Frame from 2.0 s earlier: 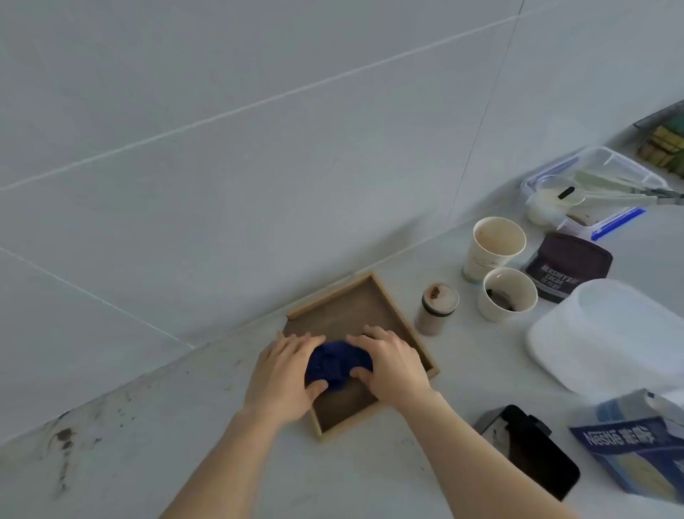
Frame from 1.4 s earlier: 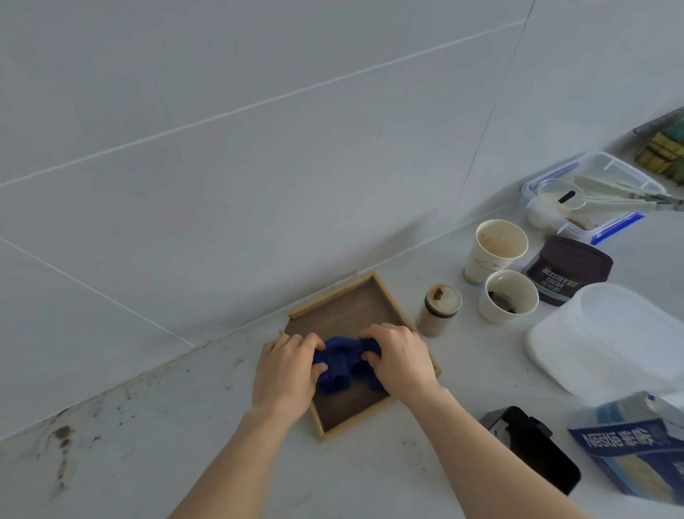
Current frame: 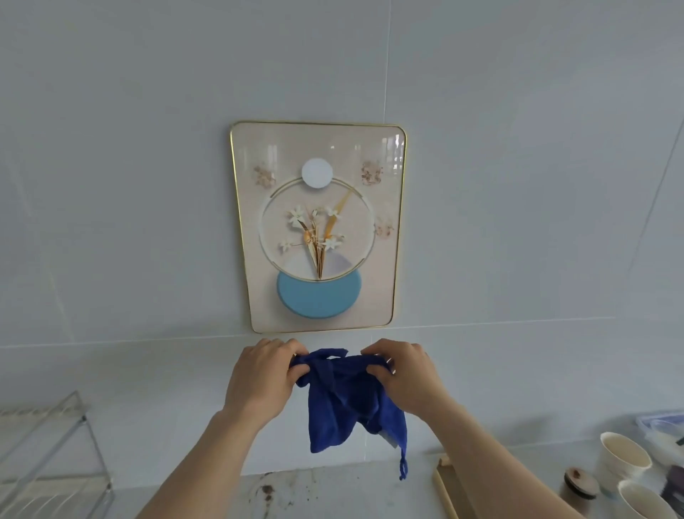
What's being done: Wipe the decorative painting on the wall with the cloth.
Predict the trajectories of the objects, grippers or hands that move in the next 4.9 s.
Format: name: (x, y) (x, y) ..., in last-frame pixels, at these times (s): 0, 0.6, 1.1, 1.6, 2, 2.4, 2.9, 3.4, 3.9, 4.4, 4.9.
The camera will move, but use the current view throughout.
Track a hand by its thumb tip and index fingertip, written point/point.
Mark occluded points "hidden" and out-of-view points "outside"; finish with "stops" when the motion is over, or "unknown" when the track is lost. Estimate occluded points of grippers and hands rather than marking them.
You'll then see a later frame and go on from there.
blue cloth: (351, 398) (353, 334) (367, 319) (409, 208) (381, 198) (379, 196) (381, 222) (382, 263) (403, 312) (389, 158) (368, 163)
left hand: (304, 357)/(306, 355) (343, 308)/(345, 303) (367, 278)/(351, 263) (362, 252)/(351, 226) (346, 217)/(335, 184) stops
right hand: (377, 364)/(361, 358) (375, 288)/(359, 284) (386, 258)/(354, 263) (403, 215)/(413, 185) (375, 204)/(377, 176) (378, 194)/(376, 179) (376, 222)/(375, 208) (378, 265)/(373, 252) (403, 316)/(393, 302) (392, 157)/(394, 134) (361, 165)/(360, 148)

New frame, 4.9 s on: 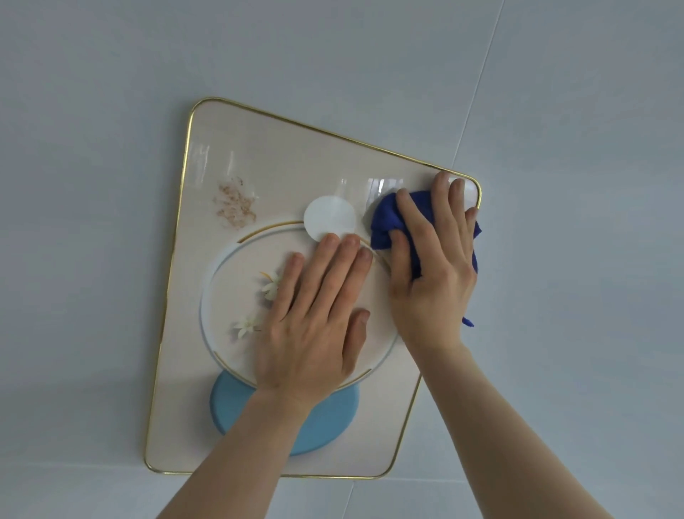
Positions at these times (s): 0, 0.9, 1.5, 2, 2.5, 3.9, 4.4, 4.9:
blue cloth: (417, 225) (412, 307) (406, 408) outside (414, 375) (251, 181) (253, 199) (259, 213)
left hand: (358, 304)/(353, 246) (357, 302)/(354, 245) (356, 303)/(352, 246) (357, 303)/(353, 245) (252, 240)/(210, 155) (188, 234)/(178, 176) (177, 233)/(179, 174) (187, 235)/(180, 175)
right hand: (406, 226)/(408, 199) (411, 317)/(406, 289) (418, 437)/(399, 398) (465, 455)/(446, 439) (447, 309)/(424, 301) (229, 187)/(227, 157) (229, 208)/(218, 178) (236, 226)/(227, 197)

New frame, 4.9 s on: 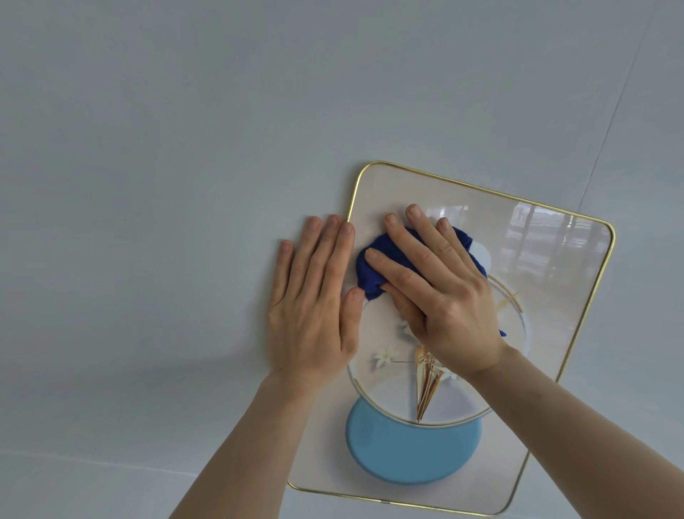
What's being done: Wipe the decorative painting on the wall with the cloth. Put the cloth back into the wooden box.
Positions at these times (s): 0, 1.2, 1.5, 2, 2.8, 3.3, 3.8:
blue cloth: (408, 258) (459, 380) (468, 464) outside outside outside outside
left hand: (349, 278)/(340, 225) (355, 280)/(336, 226) (361, 284)/(342, 231) outside outside outside outside
right hand: (388, 270)/(378, 243) (470, 401)/(456, 364) (453, 454)/(437, 431) outside outside outside outside

